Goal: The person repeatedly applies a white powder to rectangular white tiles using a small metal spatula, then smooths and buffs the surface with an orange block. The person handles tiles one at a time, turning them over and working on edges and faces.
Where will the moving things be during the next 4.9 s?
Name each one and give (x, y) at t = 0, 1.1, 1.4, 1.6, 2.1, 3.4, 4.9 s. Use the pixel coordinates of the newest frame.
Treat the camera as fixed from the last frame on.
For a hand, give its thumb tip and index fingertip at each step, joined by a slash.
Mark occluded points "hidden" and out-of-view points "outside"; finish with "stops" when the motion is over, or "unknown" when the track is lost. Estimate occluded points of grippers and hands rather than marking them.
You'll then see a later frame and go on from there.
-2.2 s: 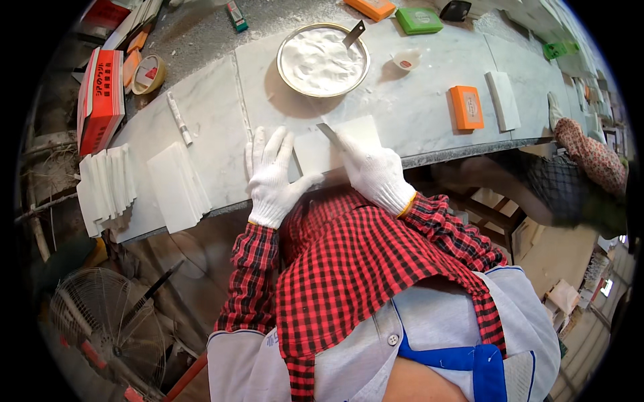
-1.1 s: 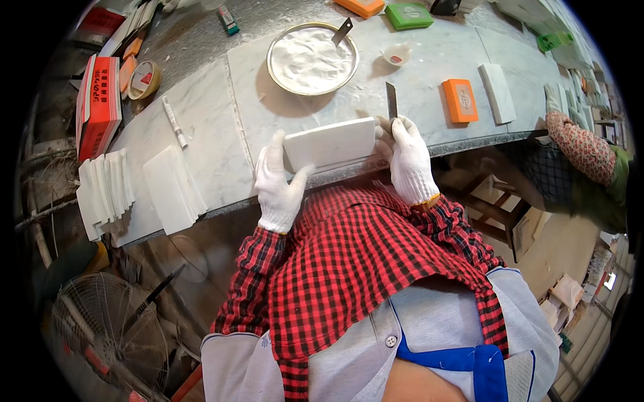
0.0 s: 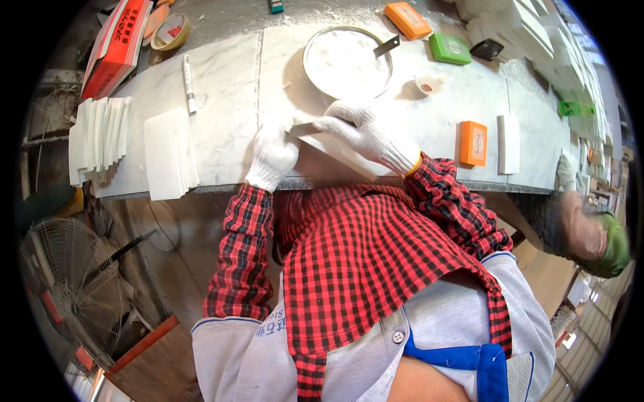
white rectangular tile: (334, 155) (332, 158) (331, 157) (332, 151) (333, 129) (333, 185) (332, 178)
thin metal spatula blade: (305, 129) (313, 150) (346, 168) (378, 114) (360, 98) (330, 168) (330, 173)
left hand: (288, 131)/(300, 121) (291, 138)/(301, 129) (287, 135)/(298, 129) (291, 133)/(302, 124) (298, 109)/(305, 84) (328, 99)/(335, 102) (335, 96)/(344, 92)
right hand: (320, 126)/(328, 125) (326, 138)/(332, 135) (360, 159)/(354, 153) (376, 137)/(373, 122) (349, 158)/(351, 112) (351, 197)/(337, 177) (354, 196)/(339, 169)

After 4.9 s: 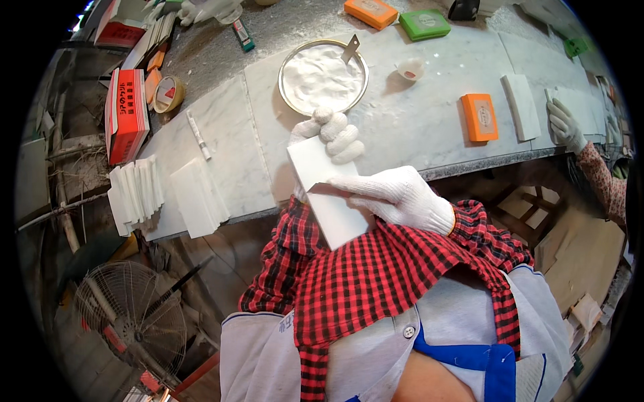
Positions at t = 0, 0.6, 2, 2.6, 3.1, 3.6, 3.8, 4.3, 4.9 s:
white rectangular tile: (329, 193) (333, 190) (308, 192) (302, 183) (308, 189) (313, 196) (316, 197) (321, 196) (314, 184)
thin metal spatula blade: (326, 189) (333, 188) (367, 146) (355, 134) (343, 131) (320, 140) (321, 145) (318, 146) (339, 119)
left hand: (315, 117)/(319, 112) (323, 107)/(324, 120) (282, 152)/(293, 142) (289, 142)/(311, 128) (290, 142)/(312, 129) (290, 146)/(310, 133) (292, 146)/(311, 134) (294, 148)/(312, 138) (277, 149)/(294, 136)
right hand: (355, 204)/(332, 184) (366, 199)/(342, 182) (364, 150)/(392, 154) (361, 136)/(372, 145) (365, 145)/(353, 134) (342, 156)/(331, 130) (342, 161)/(331, 136) (337, 161)/(326, 132) (361, 142)/(349, 121)

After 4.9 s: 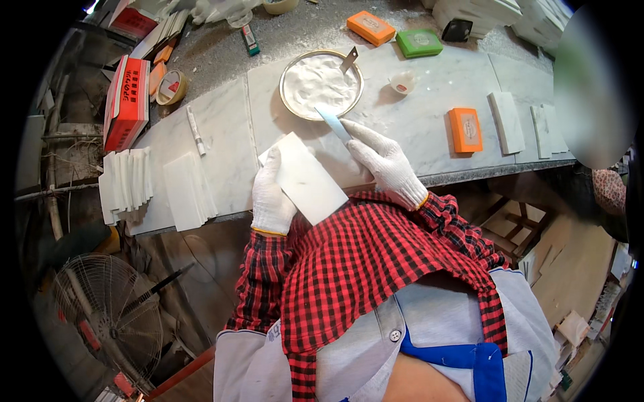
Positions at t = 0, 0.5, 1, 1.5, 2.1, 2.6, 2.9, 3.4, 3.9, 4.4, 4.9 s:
white rectangular tile: (305, 179) (301, 176) (320, 165) stops
thin metal spatula blade: (333, 124) (335, 130) (310, 127) (293, 111) (325, 112) (375, 119) (382, 129) (405, 130) (402, 127) (401, 135) (390, 136)
thin metal spatula blade: (348, 60) (348, 60) (348, 60) (350, 66) (353, 75) (404, 101) (396, 126) (386, 142) (391, 132) (473, 112) (408, 141)
left hand: (270, 150)/(288, 140) (277, 161)/(244, 146) (317, 158)/(324, 155) (300, 133)/(314, 140) (327, 138)/(337, 144) (369, 147)/(374, 153) (378, 151)/(383, 160) (392, 153)/(390, 167) (387, 154)/(387, 167) (372, 147)/(382, 126) (361, 135)/(378, 102)
right hand: (352, 146)/(342, 127) (353, 161)/(343, 122) (335, 164)/(322, 120) (351, 61)/(354, 57) (386, 88)/(379, 92) (425, 122)/(416, 122) (411, 151)/(404, 148) (403, 167)/(403, 159) (410, 155)/(410, 147) (477, 143)/(468, 138) (414, 172)/(409, 170)

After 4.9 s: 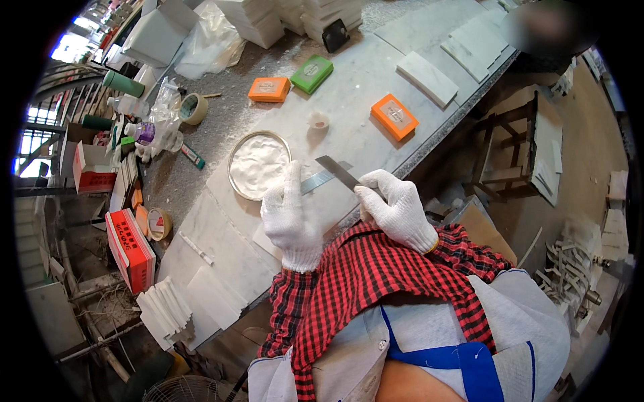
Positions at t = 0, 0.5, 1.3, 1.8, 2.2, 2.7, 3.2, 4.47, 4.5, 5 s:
white rectangular tile: (268, 241) (268, 241) (268, 241) (268, 241) (268, 241) (268, 241) (268, 241) (267, 259) (266, 259) (340, 220)
thin metal spatula blade: (322, 178) (320, 178) (298, 175) (295, 179) (287, 196) (329, 172) (328, 192) (313, 183) (315, 179) (350, 168)
thin metal spatula blade: (338, 172) (336, 165) (367, 123) (332, 158) (275, 145) stops
left hand: (303, 191)/(294, 162) (305, 194)/(292, 165) (294, 180)/(280, 163) (303, 196)/(321, 202) (303, 212)/(320, 206) (345, 217)/(346, 217) (330, 254)/(322, 235) (262, 252)/(277, 226) (260, 249)/(280, 220) (303, 203)/(345, 186)
right hand: (360, 191)/(357, 191) (357, 184)/(355, 184) (383, 141)/(377, 145) (358, 167)/(358, 168) (283, 142)/(277, 128) (331, 189)/(333, 192) (333, 205)/(335, 211) (321, 195)/(317, 205) (323, 192)/(319, 202) (370, 173)/(358, 163)

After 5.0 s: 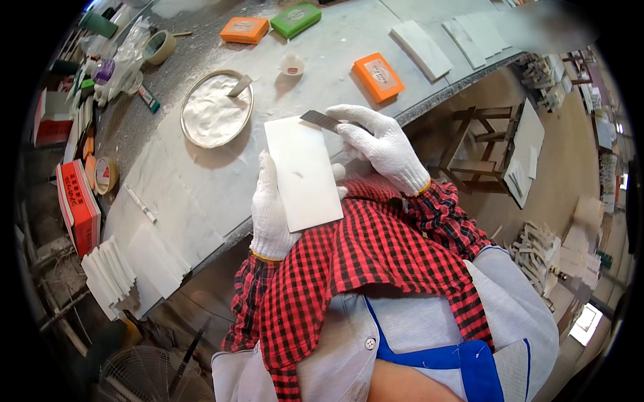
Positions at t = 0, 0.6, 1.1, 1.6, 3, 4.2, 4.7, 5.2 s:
white rectangular tile: (303, 174) (313, 163) (311, 155) (312, 154) (288, 155) (299, 149) (269, 145) (248, 182)
thin metal spatula blade: (320, 121) (328, 123) (318, 111) (322, 120) (301, 81) (291, 117) (317, 96) (235, 110)
left hand: (258, 155)/(311, 141) (271, 143)/(321, 137) (269, 137)/(316, 132) (267, 138)/(317, 132) (275, 143)/(294, 150) (271, 139)/(296, 137) (252, 152)/(239, 137) (234, 188)/(217, 167)
right hand: (343, 129)/(330, 116) (349, 133)/(337, 115) (339, 129)/(323, 110) (339, 128)/(327, 118) (326, 94)/(306, 80) (318, 133)/(302, 116) (330, 100)/(321, 108) (257, 120)/(242, 100)

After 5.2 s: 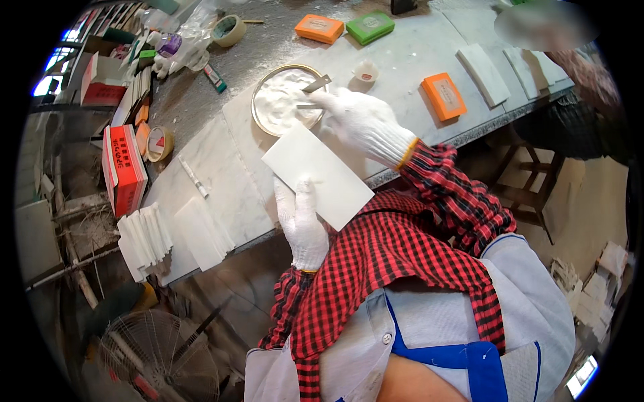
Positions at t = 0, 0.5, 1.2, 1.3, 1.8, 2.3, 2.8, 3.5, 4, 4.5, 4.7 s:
white rectangular tile: (317, 176) (361, 168) (381, 131) (388, 141) (387, 123) (384, 122) (394, 124) (410, 138) (394, 135) (407, 118) (381, 135)
orange buffing block: (443, 96) (443, 96) (417, 128) (421, 93) (456, 89) (463, 93) (463, 93) (463, 93) (441, 93) (385, 126) (429, 96)
left hand: (302, 179)/(285, 156) (357, 154)/(341, 130) (377, 120)/(357, 96) (382, 122)/(363, 97) (380, 103)/(358, 81) (374, 96)/(362, 82) (379, 97)/(366, 82) (398, 137)/(396, 127) (386, 142)/(381, 132) (370, 142)/(367, 129) (383, 146)/(379, 135)
right hand: (328, 119)/(315, 97) (435, 102)/(449, 76) (407, 145)/(421, 107) (411, 118)/(426, 81) (444, 97)/(461, 75) (402, 152)/(398, 108) (405, 116)/(403, 83) (428, 101)/(423, 113) (432, 103)/(441, 79) (371, 152)/(369, 122) (415, 112)/(419, 85)

